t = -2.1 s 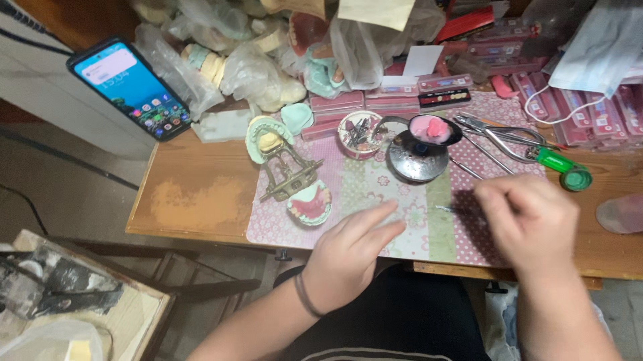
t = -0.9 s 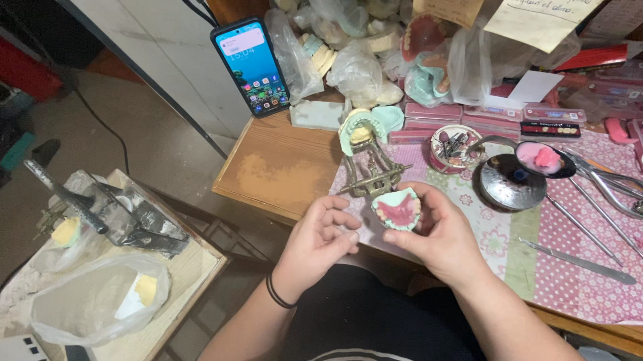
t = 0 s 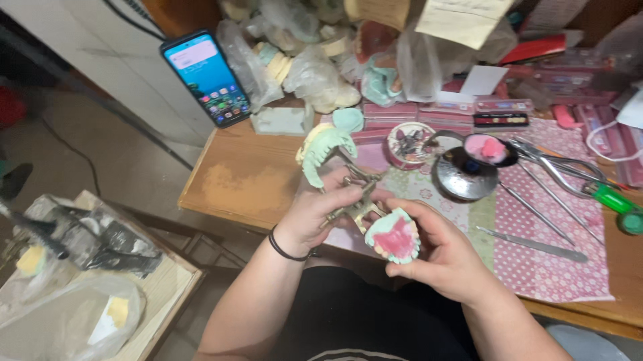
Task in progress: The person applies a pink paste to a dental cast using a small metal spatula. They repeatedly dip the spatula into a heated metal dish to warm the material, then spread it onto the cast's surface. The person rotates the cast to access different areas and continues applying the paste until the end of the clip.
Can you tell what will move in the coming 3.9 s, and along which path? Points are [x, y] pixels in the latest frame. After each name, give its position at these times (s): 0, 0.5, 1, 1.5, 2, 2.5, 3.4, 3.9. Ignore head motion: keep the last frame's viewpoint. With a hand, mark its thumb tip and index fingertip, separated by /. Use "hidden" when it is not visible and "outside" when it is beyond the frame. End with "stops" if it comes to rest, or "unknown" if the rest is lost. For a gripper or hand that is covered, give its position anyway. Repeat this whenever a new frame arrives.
brass articulator with green dental casts: [359, 199] [369, 165] [366, 158] [359, 154] [360, 155] [358, 158] [306, 160] [169, 201]
thin metal wax spatula: [537, 214] [537, 214] [605, 212] [583, 253] [584, 257] [539, 235] [432, 260] [262, 307]
flat steel scalpel: [532, 244] [532, 244] [532, 244] [540, 253] [570, 192] [582, 214] stops
left hand: [361, 192]/[380, 174] [381, 168]/[382, 138] [376, 152]/[380, 131] [369, 149]/[369, 138] [367, 153]/[366, 148] [368, 155]/[367, 137] [304, 163]/[307, 133] [153, 206]/[157, 169]
right hand: [387, 271]/[386, 203] [548, 225]/[553, 218] [594, 235]/[567, 212] [563, 269]/[558, 254] [542, 229]/[564, 238] [485, 289]/[507, 241] [377, 295]/[422, 261] [246, 325]/[248, 290]

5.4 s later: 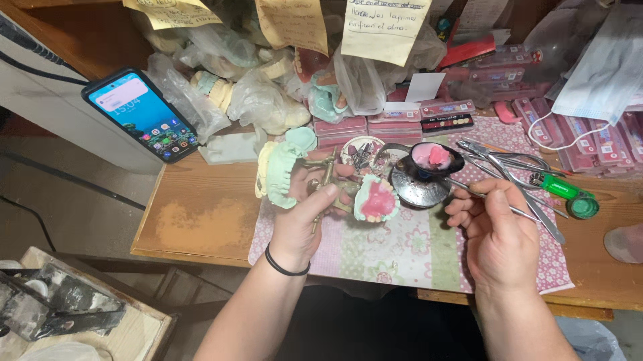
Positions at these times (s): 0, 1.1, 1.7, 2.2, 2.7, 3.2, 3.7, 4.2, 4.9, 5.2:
thin metal wax spatula: [492, 201] [489, 200] [506, 201] [501, 193] [463, 221] [452, 226] [448, 227] [498, 190] [497, 210] [461, 225]
left hand: [335, 186]/[332, 160] [328, 191]/[326, 159] [326, 185]/[328, 175] [333, 188]/[335, 173] [338, 190]/[334, 182] [339, 192]/[335, 180] [339, 191]/[339, 171] [338, 190]/[338, 176] [337, 190]/[335, 168] [337, 191]/[337, 169]
right hand: [496, 190]/[478, 190] [490, 194]/[481, 191] [514, 195]/[497, 195] [507, 184]/[493, 186] [473, 229]/[460, 216] [453, 232]/[441, 220] [457, 235]/[444, 226] [517, 185]/[501, 185] [510, 212]/[494, 209] [470, 233]/[456, 224]

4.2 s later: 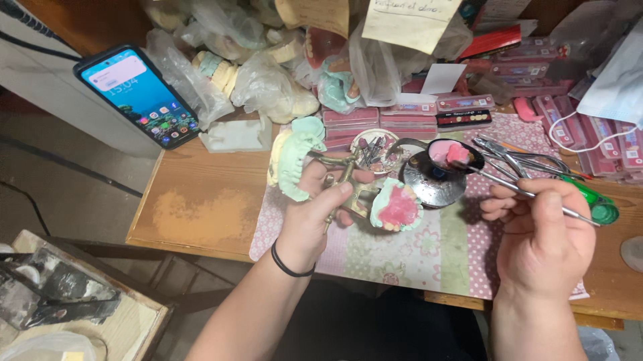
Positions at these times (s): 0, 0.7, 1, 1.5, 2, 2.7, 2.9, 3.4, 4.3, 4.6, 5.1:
thin metal wax spatula: [524, 194] [525, 216] [484, 231] [466, 231] [472, 232] [486, 233] [486, 232] [533, 186] [496, 231] stops
right hand: [548, 190]/[527, 188] [540, 219]/[520, 214] [493, 240]/[477, 229] [474, 242]/[459, 228] [479, 242]/[466, 225] [493, 243]/[476, 226] [498, 242]/[484, 227] [555, 181]/[531, 180] [514, 239]/[495, 229] [507, 239]/[490, 227] [516, 239]/[499, 229]

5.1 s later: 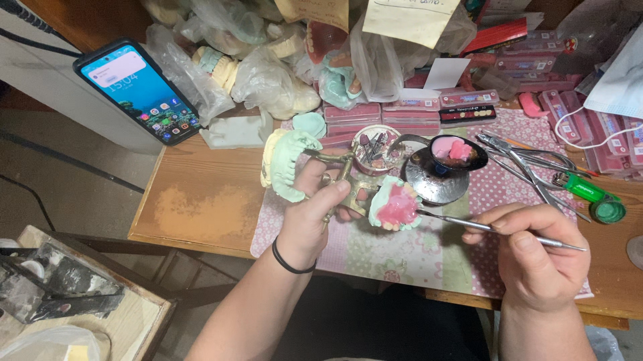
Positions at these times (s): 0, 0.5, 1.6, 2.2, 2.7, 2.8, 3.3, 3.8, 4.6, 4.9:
thin metal wax spatula: [500, 231] [497, 228] [503, 229] [480, 229] [491, 236] [493, 241] [533, 194] [537, 212] [484, 249] [474, 246]
left hand: [346, 185]/[346, 158] [346, 185]/[346, 161] [348, 185]/[345, 156] [348, 186]/[348, 162] [346, 185]/[346, 157] [345, 184]/[347, 162] [347, 185]/[344, 165] [350, 187]/[349, 174] [347, 187]/[342, 162] [348, 186]/[343, 166]
right hand: [518, 238]/[501, 228] [512, 239]/[497, 225] [513, 237]/[493, 226] [489, 241]/[474, 228] [506, 247]/[486, 233] [508, 252]/[488, 238] [553, 192]/[531, 188] [553, 217]/[533, 206] [496, 261]/[476, 249] [487, 260]/[466, 244]

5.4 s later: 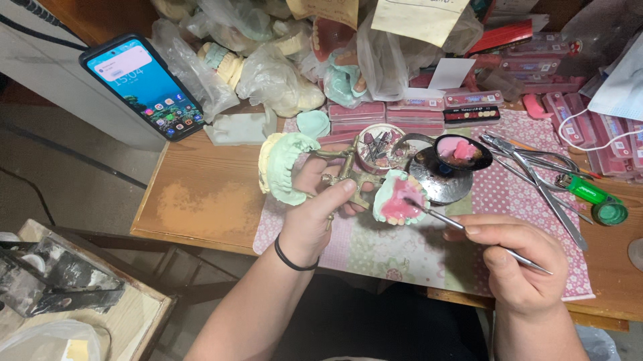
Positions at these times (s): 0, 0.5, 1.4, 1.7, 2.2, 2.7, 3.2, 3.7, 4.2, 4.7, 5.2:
brass articulator with green dental casts: [344, 175] [343, 175] [344, 193] [347, 202] [344, 203] [344, 205] [344, 202] [342, 202] [342, 198] [338, 198] [335, 199]
thin metal wax spatula: [478, 236] [482, 244] [541, 196] [535, 195] [483, 232] [486, 238] [490, 242] [485, 248] [539, 193] [531, 194] [477, 230]
left hand: [354, 183]/[349, 166] [354, 183]/[350, 162] [362, 201]/[349, 177] [365, 206]/[348, 166] [361, 212]/[343, 169] [361, 213]/[346, 170] [361, 209]/[345, 170] [357, 209]/[352, 185] [362, 209]/[336, 158] [361, 212]/[327, 164] [357, 213]/[324, 167]
right hand: [490, 252]/[471, 233] [499, 258]/[476, 244] [560, 193]/[541, 192] [548, 192]/[533, 192] [495, 243]/[478, 233] [499, 249]/[483, 236] [503, 252]/[486, 241] [497, 257]/[479, 248] [564, 194]/[541, 188] [548, 190]/[528, 189] [490, 248]/[473, 228]

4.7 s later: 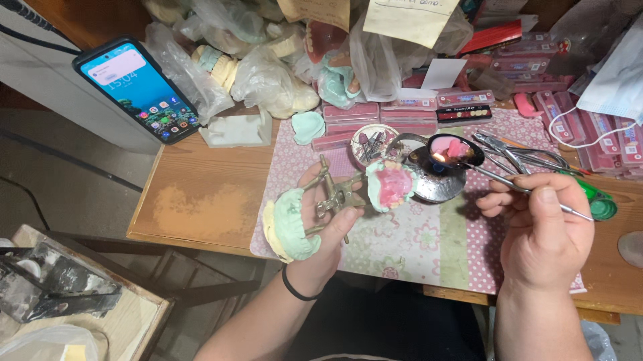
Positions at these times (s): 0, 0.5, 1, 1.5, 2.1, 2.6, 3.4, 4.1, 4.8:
thin metal wax spatula: [524, 191] [472, 227] [455, 236] [461, 237] [524, 194] [511, 219] [463, 225] [472, 226] [507, 217]
right hand: [540, 186]/[521, 185] [485, 244]/[468, 225] [465, 250]/[451, 234] [470, 252]/[455, 238] [548, 193]/[526, 190] [524, 228]/[505, 215] [474, 238]/[462, 224] [484, 236]/[470, 224] [560, 191]/[541, 212]

